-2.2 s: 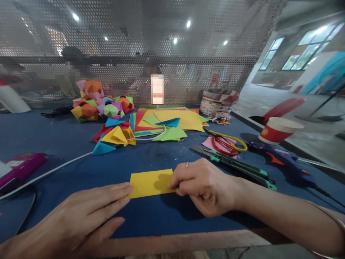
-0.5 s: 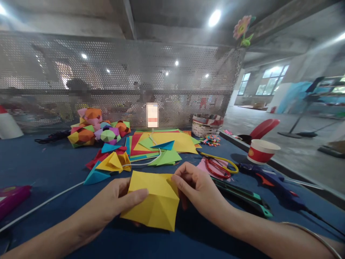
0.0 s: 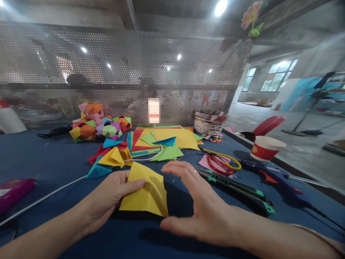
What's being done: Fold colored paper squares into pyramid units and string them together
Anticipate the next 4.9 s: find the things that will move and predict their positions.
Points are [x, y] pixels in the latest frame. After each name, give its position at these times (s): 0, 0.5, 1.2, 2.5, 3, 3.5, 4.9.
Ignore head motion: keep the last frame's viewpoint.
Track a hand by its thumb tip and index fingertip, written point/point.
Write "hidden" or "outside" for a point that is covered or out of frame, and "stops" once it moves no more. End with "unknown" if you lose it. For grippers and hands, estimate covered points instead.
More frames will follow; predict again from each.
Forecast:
small yellow paper square: [146, 191] [154, 197] [151, 216] [153, 209] [153, 209] [155, 211] [151, 210]
left hand: [156, 182]/[156, 184] [149, 185]/[140, 156] [136, 240]/[140, 254] [141, 193]/[135, 206] [140, 192]/[135, 205] unknown
right hand: [159, 221]/[160, 173] [166, 209]/[150, 206] [158, 244]/[174, 243] [170, 201]/[176, 204] [170, 201]/[175, 204] [169, 201]/[174, 204] [176, 234]/[177, 247]

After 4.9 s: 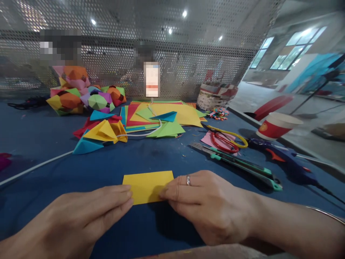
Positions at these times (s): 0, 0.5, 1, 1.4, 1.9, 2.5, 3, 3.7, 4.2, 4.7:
small yellow paper square: [148, 187] [148, 188] [146, 188] [148, 189] [144, 190] [143, 200] [147, 176] [150, 187] [151, 181] [151, 181]
right hand: [176, 211]/[175, 221] [178, 214]/[185, 221] [168, 216]/[149, 214] [160, 193]/[151, 170] [172, 177]/[166, 189] [167, 187]/[162, 201] [169, 176]/[167, 180] [168, 196]/[173, 207] [168, 178]/[180, 186] [171, 177]/[174, 174]

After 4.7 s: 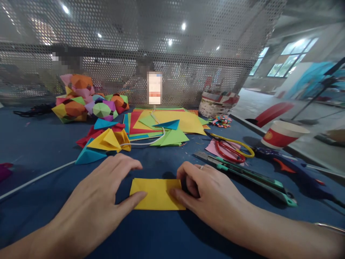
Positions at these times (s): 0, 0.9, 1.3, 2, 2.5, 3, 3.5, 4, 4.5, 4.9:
left hand: [139, 182]/[142, 176] [129, 210]/[156, 217] [120, 216]/[147, 220] [107, 214]/[129, 227] [142, 190]/[159, 183] [136, 196]/[149, 215] [123, 209]/[142, 219] [149, 191]/[144, 199] [148, 189]/[147, 181] [148, 187]/[144, 182]
right hand: [177, 190]/[180, 187] [175, 211]/[154, 213] [180, 213]/[177, 226] [193, 199]/[191, 212] [172, 193]/[177, 186] [177, 203]/[177, 211] [175, 216]/[182, 222] [172, 192]/[180, 202] [165, 191]/[179, 203] [175, 188]/[177, 196]

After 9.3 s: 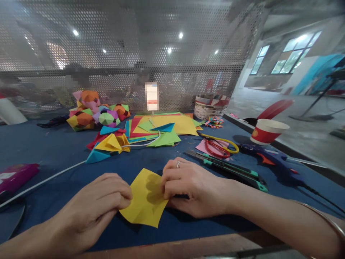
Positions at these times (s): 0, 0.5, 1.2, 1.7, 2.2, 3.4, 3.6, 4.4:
small yellow paper square: [147, 198] [146, 184] [146, 189] [146, 189] [150, 197] [148, 186] stops
left hand: [113, 198]/[130, 212] [130, 190]/[125, 205] [131, 183]/[117, 202] [133, 186]/[118, 203] [131, 195]/[137, 208] [134, 180]/[123, 200] [133, 179]/[121, 201] [132, 179]/[121, 200]
right hand: [162, 200]/[171, 206] [155, 190]/[166, 191] [157, 187]/[177, 192] [152, 194]/[172, 193] [161, 206]/[161, 205] [155, 184]/[174, 193] [157, 184]/[172, 190] [158, 182]/[171, 188]

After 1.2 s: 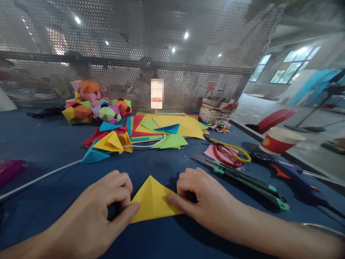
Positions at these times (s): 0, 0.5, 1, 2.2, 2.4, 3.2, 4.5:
small yellow paper square: [152, 201] [152, 200] [157, 212] [154, 197] stops
left hand: [135, 193]/[117, 217] [137, 197]/[118, 218] [134, 209]/[142, 226] [140, 190]/[125, 214] [137, 189]/[122, 215] [136, 189]/[122, 214] unknown
right hand: [163, 198]/[188, 206] [158, 206]/[181, 207] [169, 223]/[171, 223] [161, 194]/[184, 207] [162, 193]/[181, 202] [163, 190]/[179, 200] [180, 211]/[177, 185]

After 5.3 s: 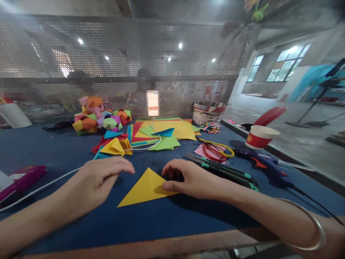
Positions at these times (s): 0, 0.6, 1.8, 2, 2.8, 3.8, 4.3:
left hand: [122, 172]/[133, 176] [149, 175]/[147, 170] [135, 201]/[149, 209] [130, 212]/[150, 213] [132, 210]/[152, 210] [142, 206]/[158, 205] [141, 206]/[157, 206]
right hand: [161, 188]/[163, 178] [165, 175]/[165, 184] [166, 192]/[163, 203] [161, 204]/[163, 206] [154, 191]/[163, 191] [152, 197]/[162, 188] [164, 186]/[165, 178]

